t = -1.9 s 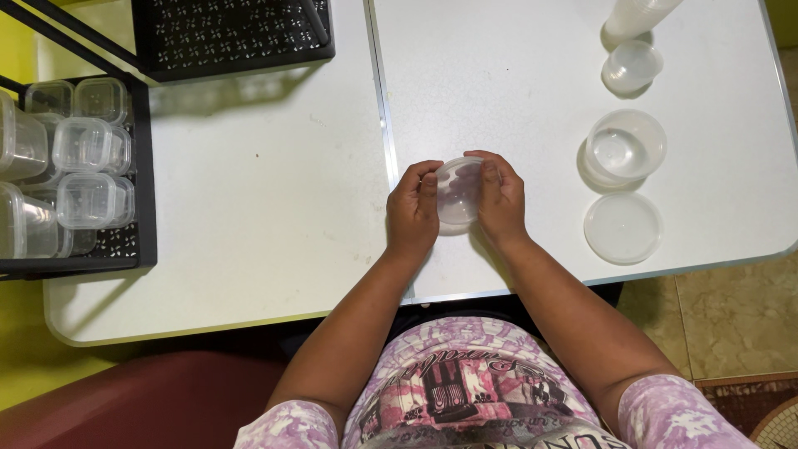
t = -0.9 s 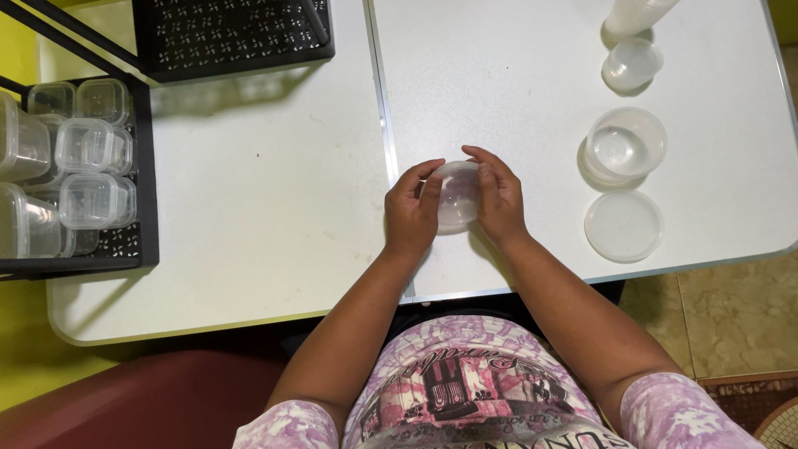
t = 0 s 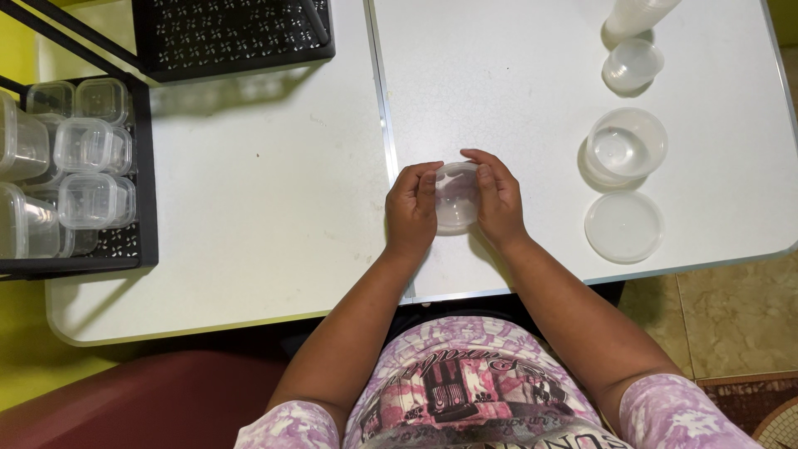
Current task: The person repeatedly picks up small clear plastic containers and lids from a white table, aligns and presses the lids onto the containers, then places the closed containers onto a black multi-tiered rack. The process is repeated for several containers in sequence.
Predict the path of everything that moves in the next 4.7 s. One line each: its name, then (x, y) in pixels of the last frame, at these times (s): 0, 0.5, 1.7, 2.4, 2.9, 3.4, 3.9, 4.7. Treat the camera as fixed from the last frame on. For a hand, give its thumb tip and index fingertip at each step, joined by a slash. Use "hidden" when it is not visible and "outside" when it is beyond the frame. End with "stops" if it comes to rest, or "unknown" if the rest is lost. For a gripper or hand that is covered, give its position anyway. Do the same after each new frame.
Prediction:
round clear container with lid: (456, 196) (455, 192) (453, 201) (380, 206) (243, 123) outside outside outside
left hand: (432, 172)/(442, 168) (430, 171)/(439, 161) (428, 174)/(437, 171) (333, 193)/(345, 193) (202, 172)/(179, 154) outside outside outside
right hand: (482, 165)/(461, 160) (493, 170)/(468, 156) (484, 166)/(461, 169) (412, 186)/(399, 188) (275, 100)/(273, 85) outside outside outside

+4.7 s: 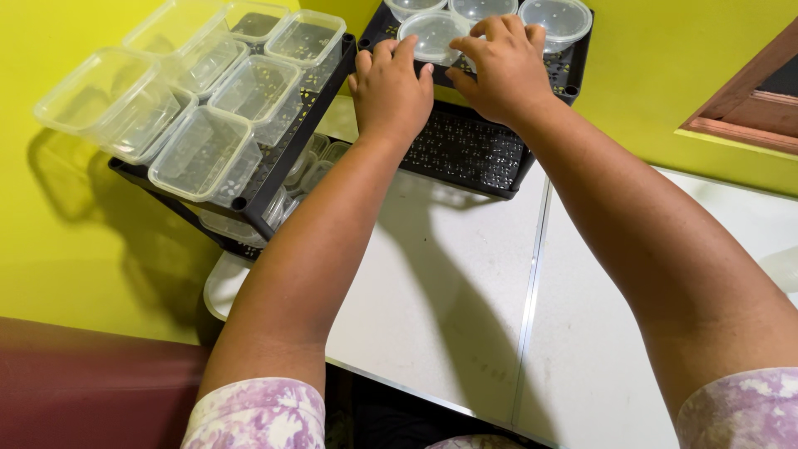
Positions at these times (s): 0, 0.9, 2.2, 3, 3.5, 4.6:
round clear plastic container: (790, 378) (790, 378) (790, 378) (790, 378) (790, 378) (774, 366)
left hand: (428, 71)/(412, 37) (443, 86)/(446, 45) (442, 97)/(451, 42) (502, 220)/(501, 204) (627, 332)/(625, 324) (731, 376)/(735, 375)
right hand: (452, 74)/(455, 44) (470, 67)/(479, 55) (477, 99)/(485, 54) (522, 228)/(531, 201) (645, 368)/(661, 346) (747, 404)/(747, 387)

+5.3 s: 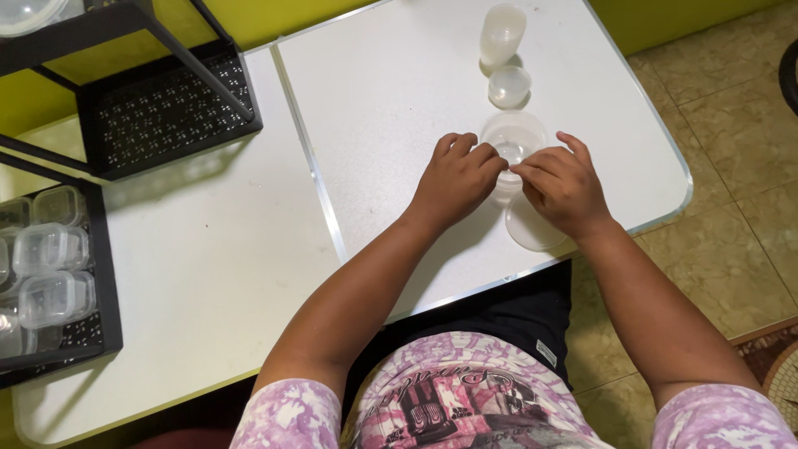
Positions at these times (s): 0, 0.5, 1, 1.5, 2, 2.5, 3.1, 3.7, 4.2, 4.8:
round clear plastic container: (512, 142) (415, 213) (394, 221) (400, 222) (400, 222) (400, 222) (400, 222) (394, 226) (387, 230) (388, 238)
round clear plastic lid: (534, 226) (534, 226) (534, 226) (529, 211) (532, 207) (457, 246) (390, 213) (387, 218) (379, 225) (380, 234)
left hand: (493, 169)/(497, 165) (409, 247)/(407, 239) (396, 259)/(394, 240) (497, 278)/(493, 243) (479, 214)/(485, 201) (436, 245)/(441, 225) (366, 221)/(359, 212) (363, 222)/(359, 217) (349, 215)/(360, 207) (360, 220)/(368, 213)
right hand: (524, 174)/(516, 170) (436, 241)/(430, 236) (419, 258)/(412, 239) (509, 235)/(535, 193) (517, 232)/(538, 196) (488, 255)/(462, 241) (415, 195)/(414, 183) (411, 201)/(412, 190) (405, 193)/(392, 195) (395, 200)/(383, 204)

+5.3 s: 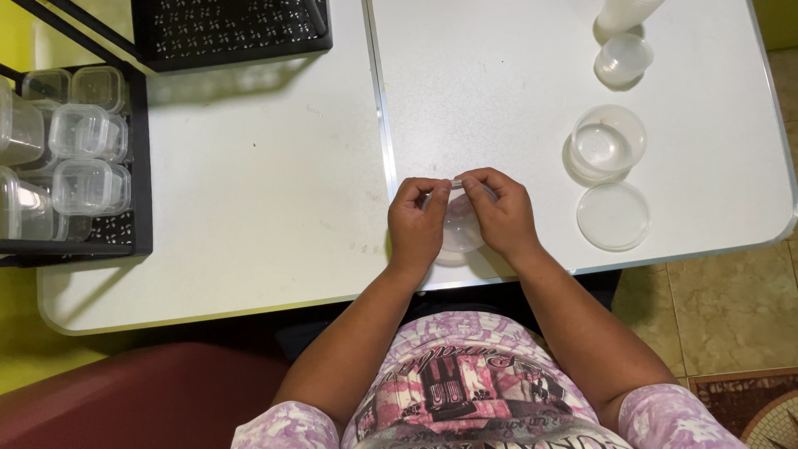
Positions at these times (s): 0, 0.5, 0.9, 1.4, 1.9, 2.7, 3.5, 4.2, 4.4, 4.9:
round clear plastic container: (459, 218) (455, 216) (449, 212) (454, 214) (447, 203) (443, 206) (431, 209) (441, 208) (437, 209) (415, 167)
round clear plastic lid: (459, 213) (455, 211) (449, 207) (454, 209) (446, 200) (442, 203) (430, 205) (440, 204) (437, 206) (414, 163)
left hand: (444, 185)/(444, 189) (433, 187)/(448, 181) (420, 186)/(426, 182) (430, 189)/(434, 181) (417, 191)/(418, 175) (420, 191)/(419, 178) (399, 193)/(405, 185) (412, 183)/(423, 176) (406, 182)/(422, 175) (381, 144)/(395, 135)
right hand: (468, 179)/(459, 182) (472, 177)/(462, 181) (474, 177)/(461, 171) (476, 174)/(460, 178) (485, 182)/(460, 172) (480, 182)/(453, 174) (467, 187)/(448, 180) (468, 183)/(451, 175) (461, 177)/(442, 175) (439, 140)/(425, 135)

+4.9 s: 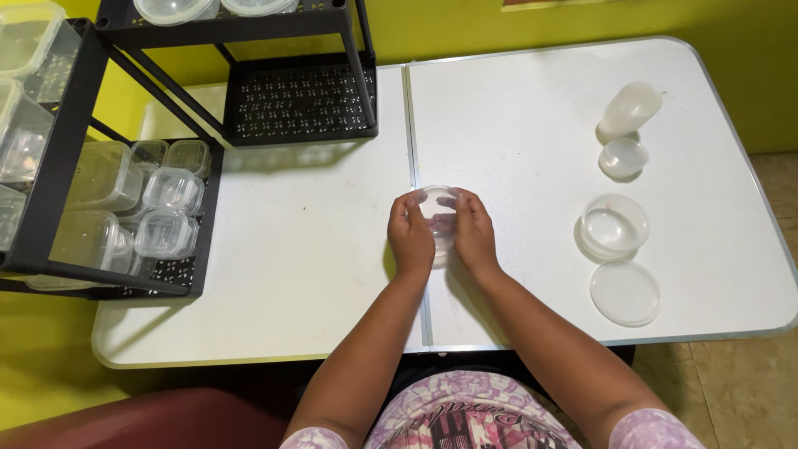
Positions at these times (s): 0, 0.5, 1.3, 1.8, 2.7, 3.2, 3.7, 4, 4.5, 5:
round clear plastic container: (439, 220) (437, 206) (436, 205) (395, 193) outside outside outside outside outside hidden
round clear plastic lid: (439, 216) (436, 203) (435, 202) (393, 191) outside outside outside outside hidden hidden
left hand: (412, 198)/(424, 191) (411, 190)/(422, 178) (407, 194)/(413, 179) (360, 186)/(365, 172) (257, 62)/(237, 11) outside outside (312, 9)/outside (437, 201)/(434, 183) (450, 197)/(446, 186)
right hand: (462, 197)/(449, 193) (460, 177)/(451, 180) (459, 184)/(454, 179) (414, 196)/(415, 167) outside outside outside (377, 4)/outside (475, 189)/(478, 172) (481, 192)/(481, 179)

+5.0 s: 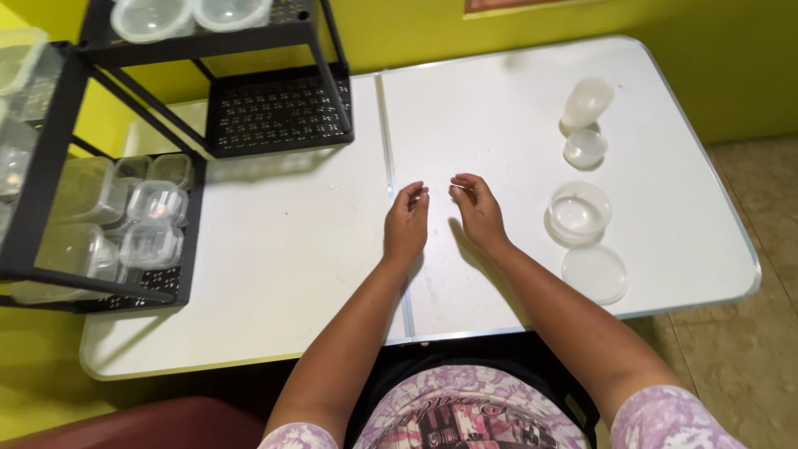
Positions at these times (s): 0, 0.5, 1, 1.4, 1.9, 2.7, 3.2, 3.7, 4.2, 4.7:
round clear plastic container: (579, 212) (579, 212) (578, 199) (579, 201) (586, 196) (510, 218) (438, 243) (439, 244) (456, 244) (456, 244)
round clear plastic lid: (594, 274) (594, 274) (594, 274) (594, 274) (594, 274) (594, 274) (594, 274) (594, 274) (594, 274) (600, 256)
left hand: (426, 195)/(423, 186) (488, 216)/(489, 199) (554, 221)/(566, 212) (556, 219)/(564, 217) (560, 217)/(573, 210) (500, 244)/(501, 235) (431, 271)/(430, 262) (425, 275)/(432, 259) (550, 273)/(546, 243) (575, 265)/(564, 240)
right hand: (456, 190)/(455, 177) (531, 207)/(531, 192) (583, 233)/(577, 222) (580, 235)/(578, 225) (589, 229)/(585, 220) (520, 247)/(516, 240) (450, 271)/(445, 262) (456, 281)/(451, 259) (593, 254)/(605, 234) (604, 268)/(630, 240)

